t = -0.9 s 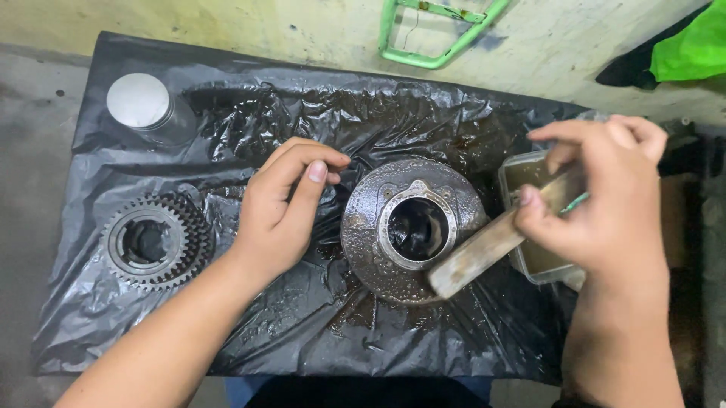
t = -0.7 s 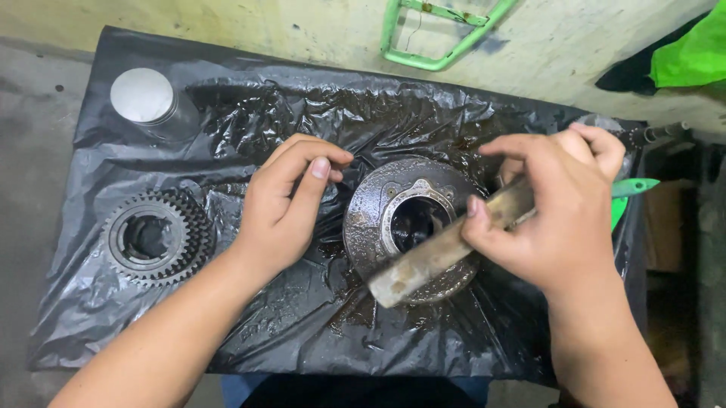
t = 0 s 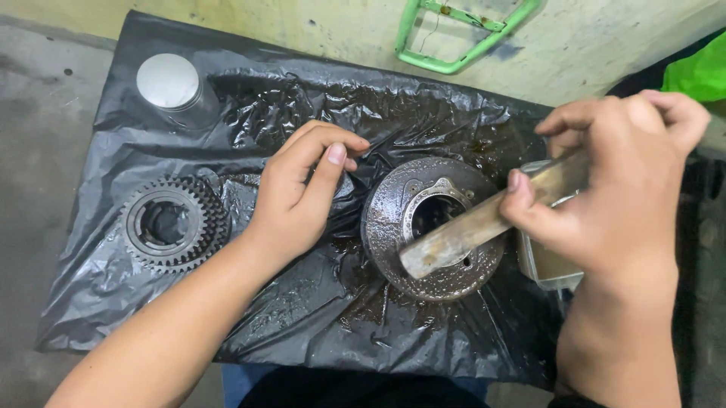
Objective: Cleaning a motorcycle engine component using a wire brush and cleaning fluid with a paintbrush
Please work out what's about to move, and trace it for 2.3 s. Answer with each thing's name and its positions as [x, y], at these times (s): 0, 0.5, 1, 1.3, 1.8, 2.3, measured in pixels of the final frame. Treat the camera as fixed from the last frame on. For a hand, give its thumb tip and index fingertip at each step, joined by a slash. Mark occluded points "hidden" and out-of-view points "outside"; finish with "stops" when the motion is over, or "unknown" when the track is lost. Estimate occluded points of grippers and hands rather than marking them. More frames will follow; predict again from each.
wooden-handled wire brush: [495, 213] [469, 224] [451, 201] [442, 223] [461, 177] [489, 151]
right hand: [514, 178]/[546, 133] [488, 185]/[511, 149] [475, 167]/[498, 150] [466, 175]/[494, 157] [487, 146]/[511, 126] [510, 124]/[536, 108]

